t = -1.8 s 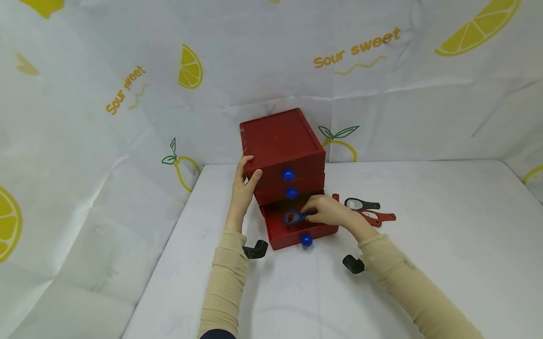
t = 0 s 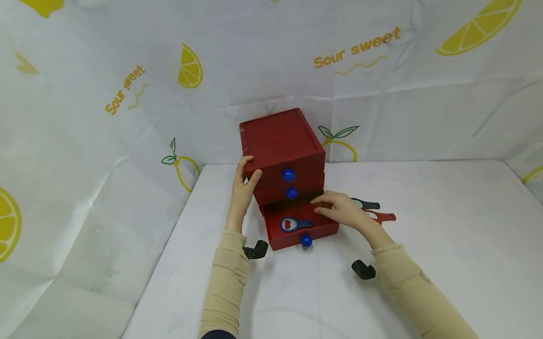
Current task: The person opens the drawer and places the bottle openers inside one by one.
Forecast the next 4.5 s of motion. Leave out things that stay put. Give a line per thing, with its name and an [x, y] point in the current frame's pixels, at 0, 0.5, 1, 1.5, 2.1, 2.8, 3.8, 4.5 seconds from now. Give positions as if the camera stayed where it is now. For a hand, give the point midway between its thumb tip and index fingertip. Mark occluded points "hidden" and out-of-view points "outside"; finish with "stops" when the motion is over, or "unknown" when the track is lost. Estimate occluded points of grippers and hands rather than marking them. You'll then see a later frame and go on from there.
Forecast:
red bottle opener: [366, 220] [366, 220] [361, 218] [360, 219] [350, 207] [299, 213] [296, 224] [297, 226]
right hand: [321, 208] [363, 210] [373, 220] [374, 219] [363, 211] [311, 214] [305, 219] [315, 214]

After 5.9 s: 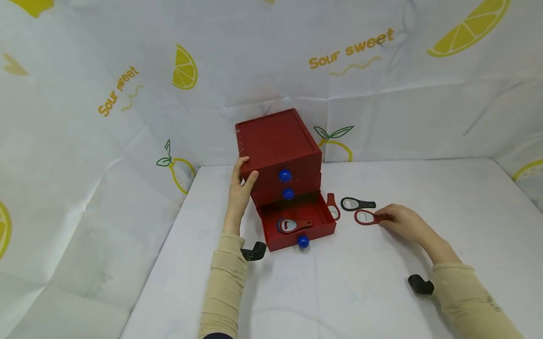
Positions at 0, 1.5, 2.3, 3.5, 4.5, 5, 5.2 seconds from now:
red bottle opener: [371, 218] [312, 209] [300, 224] stops
right hand: [385, 220] [326, 212] [310, 221] [336, 206] [370, 206] stops

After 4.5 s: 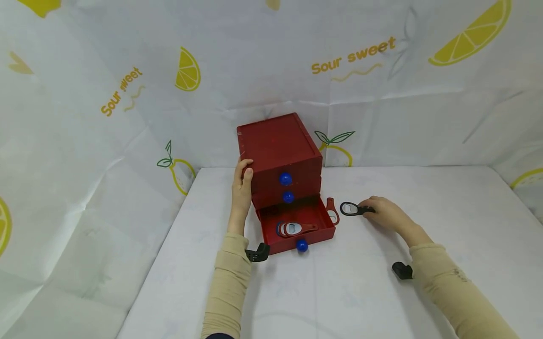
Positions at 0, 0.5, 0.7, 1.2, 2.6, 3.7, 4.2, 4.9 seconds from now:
black bottle opener: [356, 209] [357, 209] [356, 207] [339, 207] [302, 228] stops
right hand: [370, 211] [371, 212] [371, 211] [354, 213] [312, 224] [334, 203] [342, 203] [344, 204]

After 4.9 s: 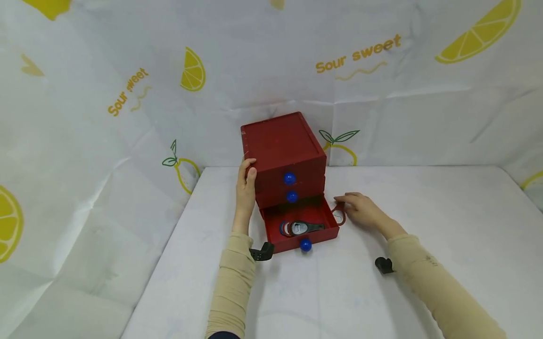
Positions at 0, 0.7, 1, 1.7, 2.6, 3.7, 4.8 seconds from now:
red bottle opener: [339, 212] [350, 210] [354, 207] [325, 207] [303, 218] stops
right hand: [349, 204] [364, 212] [369, 212] [341, 212] [311, 219] [317, 223] [310, 247]

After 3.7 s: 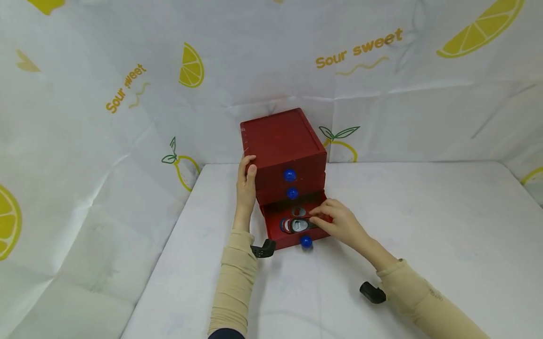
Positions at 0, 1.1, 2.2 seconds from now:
red drawer with blue knob: [300, 228] [300, 227] [293, 207]
right hand: [317, 220] [310, 244] [299, 210]

